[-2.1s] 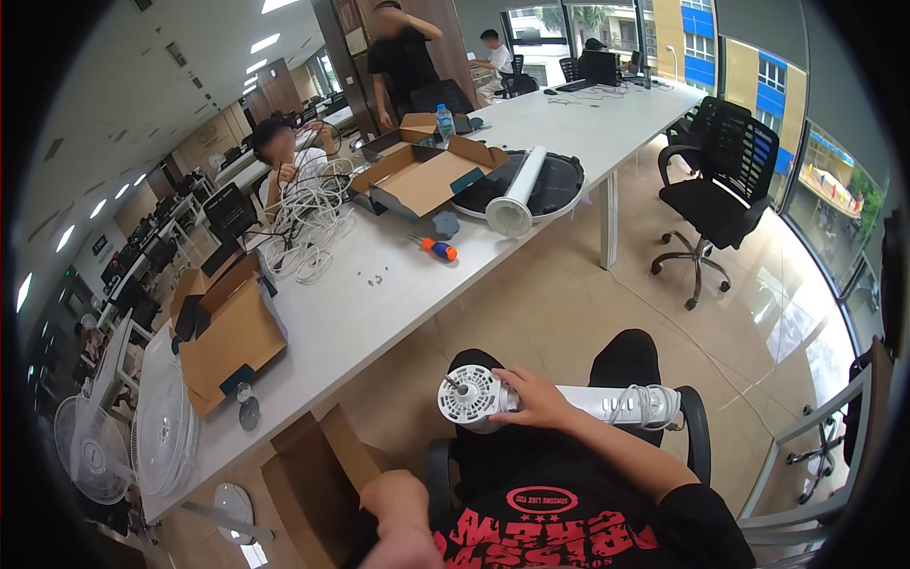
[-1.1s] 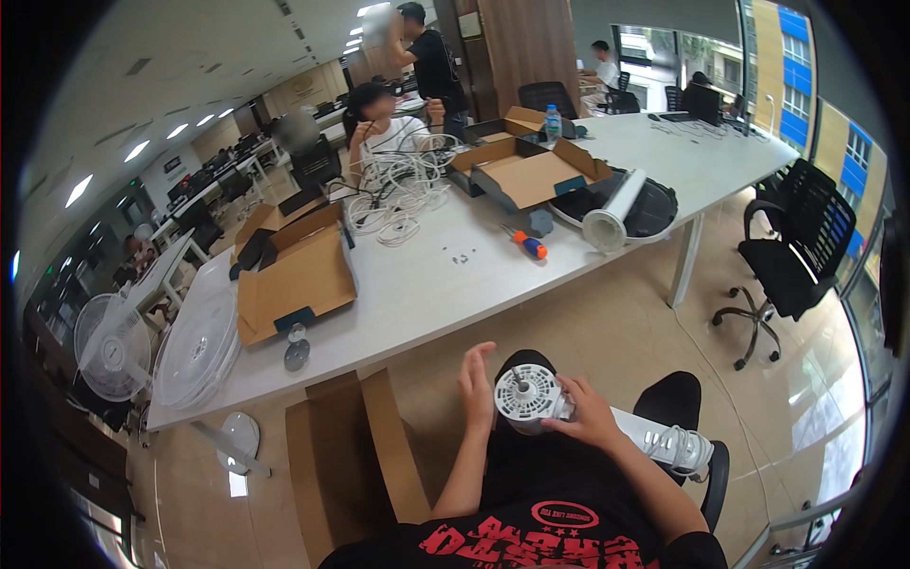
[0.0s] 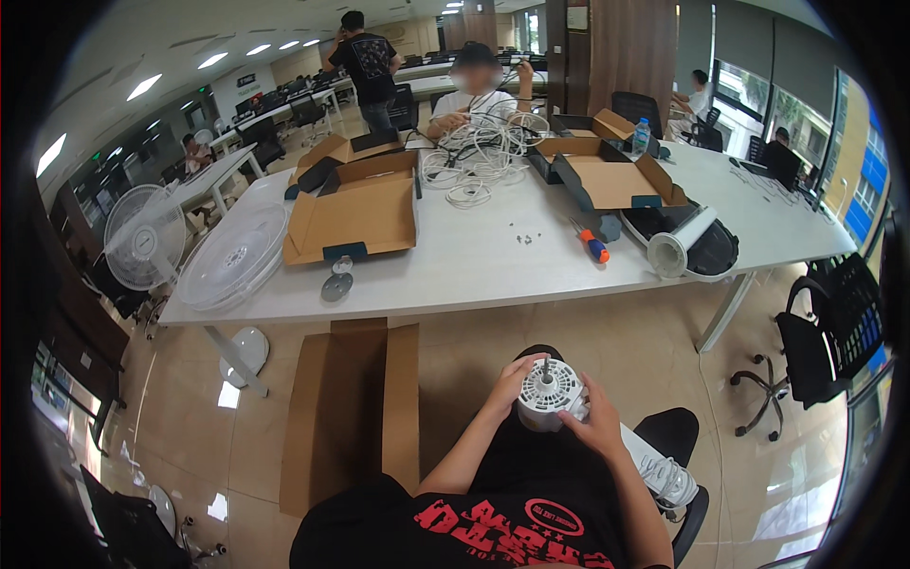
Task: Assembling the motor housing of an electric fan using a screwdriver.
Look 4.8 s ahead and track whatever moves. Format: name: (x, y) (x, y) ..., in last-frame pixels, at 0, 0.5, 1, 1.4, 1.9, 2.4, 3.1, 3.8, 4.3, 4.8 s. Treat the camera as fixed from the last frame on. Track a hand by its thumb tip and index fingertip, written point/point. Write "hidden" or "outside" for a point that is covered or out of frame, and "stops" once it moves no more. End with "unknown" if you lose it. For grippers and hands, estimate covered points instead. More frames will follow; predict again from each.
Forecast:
white fan motor housing with neck: (549, 393) (505, 407) (465, 437) (448, 452) (461, 440) (501, 412) (540, 395) (554, 391) (547, 393) (539, 396)
left hand: (531, 358)/(546, 356) (476, 376)/(492, 371) (428, 413)/(442, 404) (408, 434)/(420, 422) (423, 416)/(437, 405) (474, 382)/(489, 376) (523, 363)/(537, 360) (538, 356)/(551, 355) (530, 359)/(544, 358) (520, 362)/(532, 359)
right hand: (557, 414)/(585, 374) (520, 425)/(530, 380) (486, 452)/(481, 404) (472, 467)/(461, 420) (482, 454)/(480, 409) (519, 429)/(528, 385) (553, 414)/(575, 377) (564, 412)/(587, 376) (557, 414)/(579, 376) (549, 417)/(574, 375)

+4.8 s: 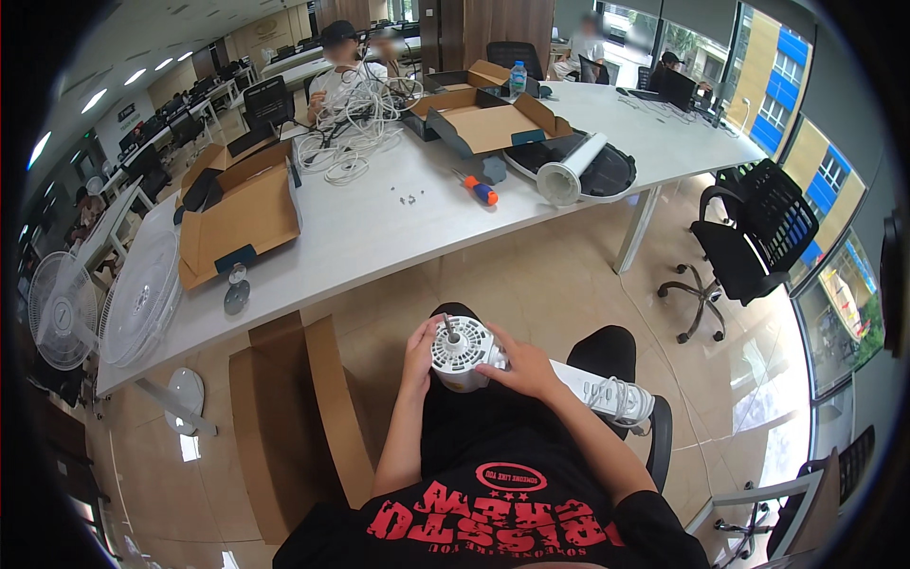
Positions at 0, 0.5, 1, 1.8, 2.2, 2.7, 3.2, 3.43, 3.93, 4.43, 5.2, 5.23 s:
white fan motor housing with neck: (462, 351) (464, 350) (480, 342) (511, 329) (526, 329) (522, 328) (524, 331) (521, 330) (521, 331) (516, 330) (526, 332) (526, 331)
left hand: (433, 322)/(445, 317) (433, 321)/(445, 316) (454, 311)/(466, 307) (492, 294)/(503, 295) (512, 294)/(523, 296) (507, 295)/(519, 295) (508, 297)/(523, 296) (504, 294)/(519, 294) (505, 296)/(520, 296) (501, 298)/(514, 297) (515, 305)/(521, 298) (515, 305)/(520, 298)
right hand: (478, 369)/(490, 321) (477, 368)/(493, 324) (493, 359)/(511, 326) (521, 344)/(545, 322) (534, 343)/(559, 328) (533, 342)/(552, 309) (534, 352)/(550, 322) (534, 346)/(552, 314) (535, 349)/(551, 314) (531, 350)/(549, 316) (504, 221)/(514, 210) (501, 221)/(511, 206)

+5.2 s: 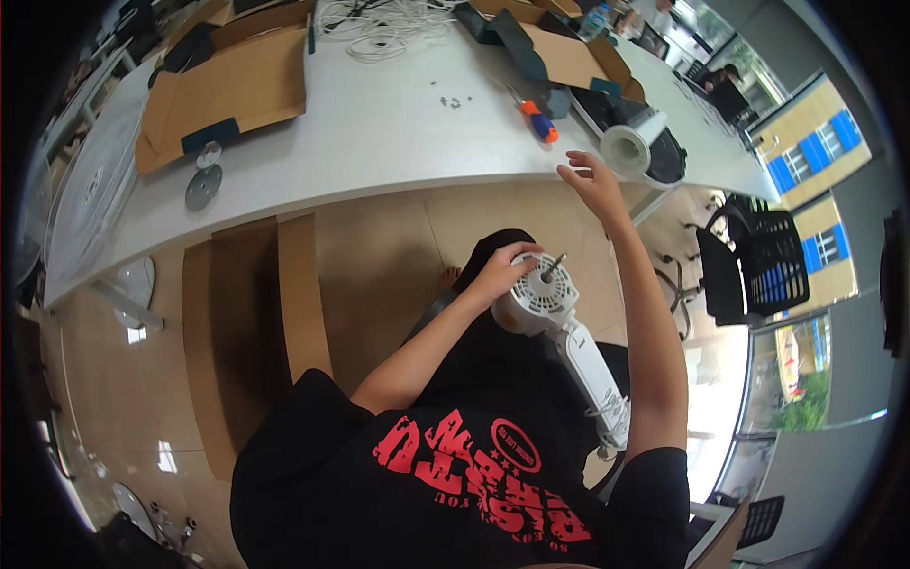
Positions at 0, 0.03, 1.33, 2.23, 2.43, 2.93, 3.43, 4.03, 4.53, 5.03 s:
orange and blue screwdriver: (536, 117) (536, 117) (510, 132) (517, 131) (531, 139) (597, 209) (605, 271) (616, 288) (611, 286) (606, 284)
small metal screw: (469, 98) (469, 98) (470, 99) (483, 97) (494, 98) (548, 150) (551, 235) (554, 271) (535, 266) (535, 258)
left hand: (537, 260)/(542, 254) (537, 261)/(542, 254) (532, 260)/(539, 255) (528, 259)/(533, 254) (528, 259)/(533, 253) (525, 255)/(532, 251) (522, 247)/(529, 243) (520, 256)/(533, 247) (518, 260)/(536, 254) (505, 267)/(515, 247)
right hand: (557, 167)/(567, 157) (553, 165)/(565, 151) (529, 150)/(524, 136) (532, 152)/(528, 138) (547, 160)/(542, 148) (623, 231)/(615, 219) (634, 285)/(622, 277) (651, 292)/(640, 286) (645, 288)/(634, 283) (639, 288)/(627, 283)

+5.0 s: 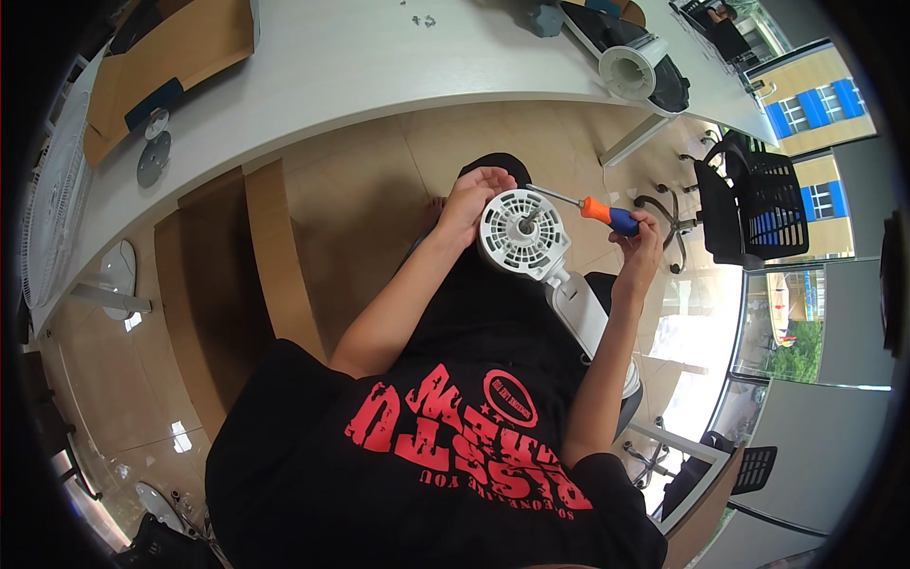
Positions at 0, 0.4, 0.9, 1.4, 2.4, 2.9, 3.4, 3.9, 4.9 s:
orange and blue screwdriver: (607, 215) (579, 205) (560, 219) (555, 218) (543, 214) (545, 213) (543, 212) (542, 213) (551, 212)
small metal screw: (528, 186) (505, 166) (484, 177) (486, 177) (476, 177) (479, 175) (477, 173) (479, 173) (482, 179)
left hand: (494, 196)/(504, 174) (489, 190)/(483, 161) (476, 164)/(463, 138) (480, 163)/(472, 138) (472, 157)/(466, 139) stops
right hand: (643, 221)/(631, 214) (617, 212)/(603, 206) (603, 221)/(584, 217) (596, 222)/(576, 219) (583, 218)/(564, 213) (583, 217)/(564, 214) (582, 217)/(562, 213) (581, 217)/(562, 213) (562, 221)/(574, 208)

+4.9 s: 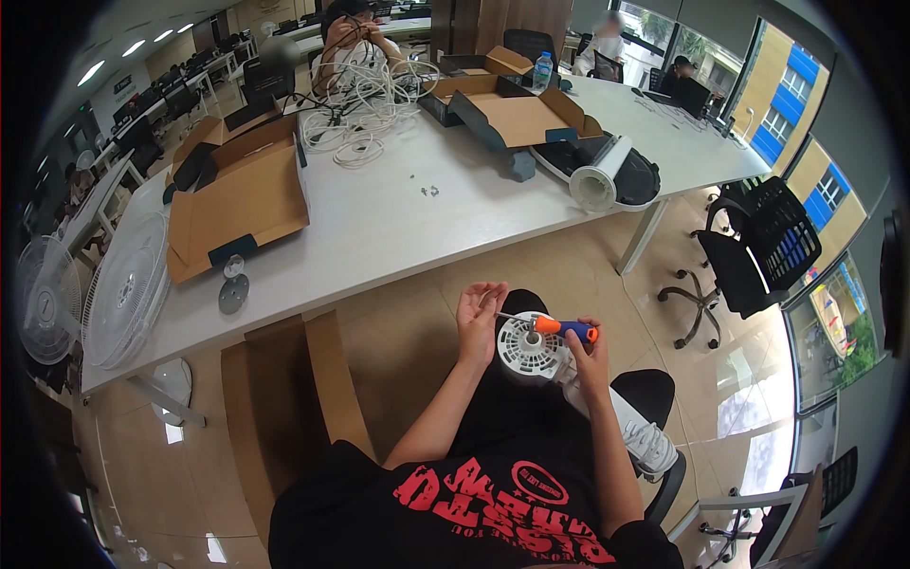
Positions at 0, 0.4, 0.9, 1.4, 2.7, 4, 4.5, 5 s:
orange and blue screwdriver: (557, 327) (556, 326) (576, 318) (591, 320) (597, 328) (603, 329) stops
small metal screw: (498, 313) (496, 313) (514, 284) (531, 276) (537, 291) (544, 294) (552, 295) (555, 296)
left hand: (493, 298)/(486, 284) (496, 298)/(485, 279) (488, 293)/(497, 283) (524, 319)/(530, 310) (522, 317)/(531, 312) (543, 367)/(541, 321) (546, 385)/(539, 308) (543, 382)/(534, 307)
right hand: (567, 332)/(577, 319) (567, 331)/(577, 317) (589, 323)/(593, 315) (609, 323)/(606, 318) (620, 331)/(613, 326) (627, 331)/(622, 329) stops

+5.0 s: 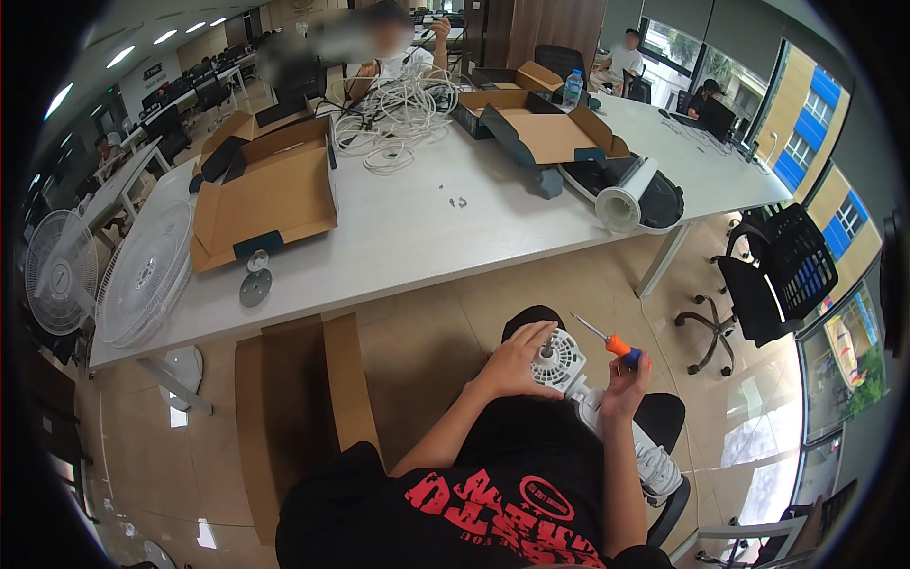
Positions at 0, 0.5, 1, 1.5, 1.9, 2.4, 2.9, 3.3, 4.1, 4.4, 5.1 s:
small metal screw: (574, 314) (568, 315) (565, 317) (572, 316) (561, 326) (560, 333) (560, 345) (559, 345) hidden hidden hidden
left hand: (557, 398)/(553, 324) (556, 397)/(552, 329) (553, 398)/(549, 326) (552, 399)/(545, 324) (550, 401)/(544, 328) (546, 400)/(541, 329) (545, 398)/(543, 326) (548, 400)/(544, 334) (547, 396)/(542, 339) (549, 395)/(539, 340) (550, 397)/(545, 335)
right hand: (645, 355)/(640, 350) (645, 355)/(640, 352) (643, 355)/(640, 352) (644, 356)/(642, 353) (642, 358)/(642, 354) (644, 356)/(648, 353) (647, 356)/(657, 355) (642, 330)/(663, 323) (655, 347)/(653, 344) (655, 344)/(656, 342) (654, 328)/(670, 323)

